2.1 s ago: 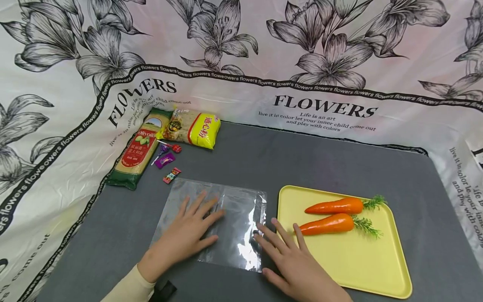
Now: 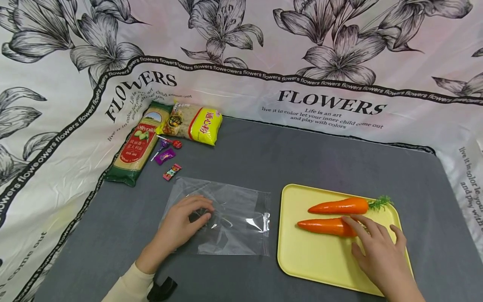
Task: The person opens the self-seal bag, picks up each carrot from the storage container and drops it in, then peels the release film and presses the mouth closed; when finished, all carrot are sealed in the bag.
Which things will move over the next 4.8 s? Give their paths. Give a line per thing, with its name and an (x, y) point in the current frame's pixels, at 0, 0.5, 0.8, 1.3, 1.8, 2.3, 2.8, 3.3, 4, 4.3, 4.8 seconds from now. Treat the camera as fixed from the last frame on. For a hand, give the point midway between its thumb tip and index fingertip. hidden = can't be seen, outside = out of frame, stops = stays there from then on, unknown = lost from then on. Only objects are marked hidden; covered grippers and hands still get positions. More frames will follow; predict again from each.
orange carrot with green top: (332, 226) (322, 228) (320, 225) (294, 219) (262, 210) (253, 211) (253, 210) (240, 206) (225, 201) stops
right hand: (350, 231) (339, 233) (337, 228) (310, 222) (283, 215) (277, 215) (296, 225) (281, 220) (258, 218) (255, 220) (333, 204)

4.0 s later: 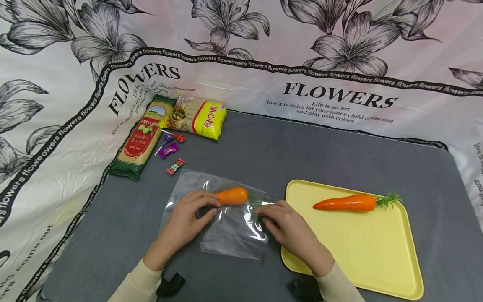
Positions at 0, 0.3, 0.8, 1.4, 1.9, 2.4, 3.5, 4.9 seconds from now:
orange carrot with green top: (350, 203) (350, 203) (341, 205) (344, 215) (294, 230) (250, 234) (227, 231) (214, 226)
left hand: (223, 208) (223, 207) (221, 207) (221, 208) (221, 209) (221, 209) (222, 209) (253, 187)
right hand: (262, 215) (259, 216) (339, 201) (361, 219) (313, 231) (270, 234) (271, 239) (285, 249)

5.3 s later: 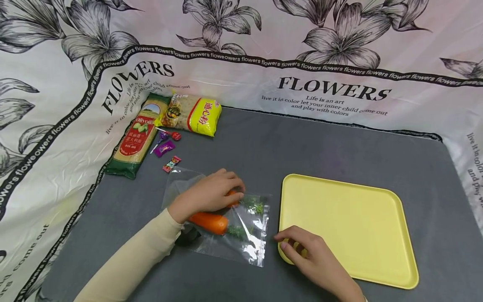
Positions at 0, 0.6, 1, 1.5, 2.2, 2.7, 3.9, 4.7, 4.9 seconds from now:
clear self-seal plastic bag: (224, 216) (231, 214) (248, 187) (251, 204) (251, 218) (256, 235) (255, 229) (249, 232) (247, 232)
orange carrot with green top: (232, 199) (218, 211) (230, 207) (237, 227) (237, 235) (257, 263) (251, 251) (245, 255) (244, 256)
orange carrot with green top: (211, 222) (214, 226) (227, 213) (259, 224) (273, 241) (280, 261) (274, 253) (269, 252) (268, 252)
left hand: (247, 195) (242, 188) (232, 189) (227, 181) (205, 197) (237, 189) (244, 170) (242, 174) (241, 175)
right hand: (281, 241) (285, 240) (285, 208) (284, 197) (320, 223) (299, 208) (302, 202) (248, 185) (241, 178)

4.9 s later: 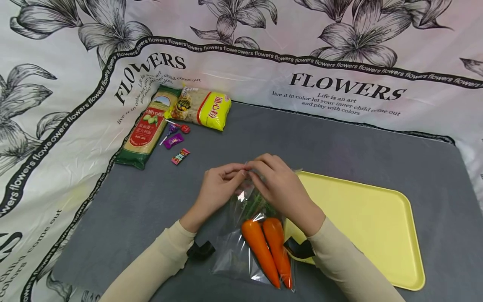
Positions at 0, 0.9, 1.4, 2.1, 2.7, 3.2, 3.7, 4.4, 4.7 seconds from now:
clear self-seal plastic bag: (257, 226) (253, 229) (253, 229) (253, 225) (253, 224) (249, 217) stops
orange carrot with green top: (259, 248) (257, 248) (258, 248) (257, 247) (257, 246) (253, 239) (253, 238) (251, 238) (250, 233)
orange carrot with green top: (277, 247) (275, 245) (275, 245) (276, 245) (276, 245) (271, 236) (271, 235) (269, 235) (270, 231)
thin release film strip: hidden hidden hidden (288, 170) (360, 178) (362, 201) stops
left hand: (252, 170) (254, 179) (257, 179) (241, 171) (236, 168) (228, 165) (230, 165) (228, 169) (223, 163)
right hand: (251, 173) (256, 177) (261, 174) (316, 157) (408, 182) (403, 207) (385, 190) (279, 174) (288, 174)

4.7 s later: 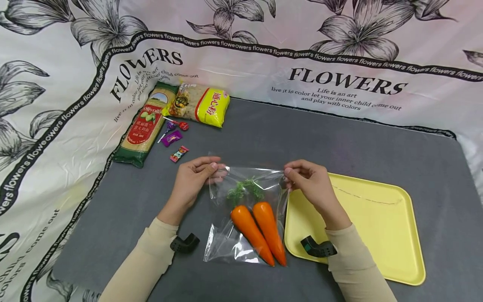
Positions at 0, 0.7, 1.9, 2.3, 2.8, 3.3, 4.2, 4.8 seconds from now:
clear self-seal plastic bag: (248, 214) (248, 211) (250, 209) (249, 208) (248, 204) (251, 205) (251, 195) (268, 175)
orange carrot with green top: (250, 231) (250, 229) (251, 227) (249, 226) (249, 221) (250, 221) (244, 213) (255, 197)
orange carrot with green top: (269, 229) (270, 228) (271, 227) (270, 225) (268, 220) (268, 221) (263, 214) (275, 202)
left hand: (222, 161) (221, 164) (226, 168) (225, 167) (220, 158) (231, 166) (224, 160) (232, 185)
right hand: (288, 171) (291, 170) (295, 168) (290, 172) (291, 162) (278, 174) (271, 188) (288, 176)

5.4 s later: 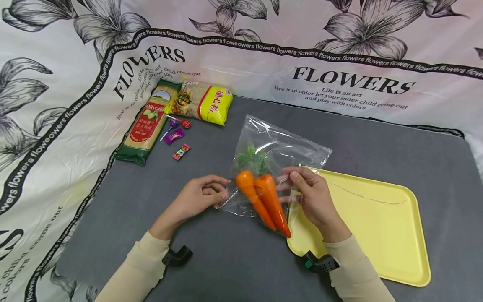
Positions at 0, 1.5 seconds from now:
clear self-seal plastic bag: (269, 174) (241, 188)
orange carrot with green top: (254, 196) (236, 209)
orange carrot with green top: (272, 201) (253, 207)
left hand: (231, 187) (218, 172)

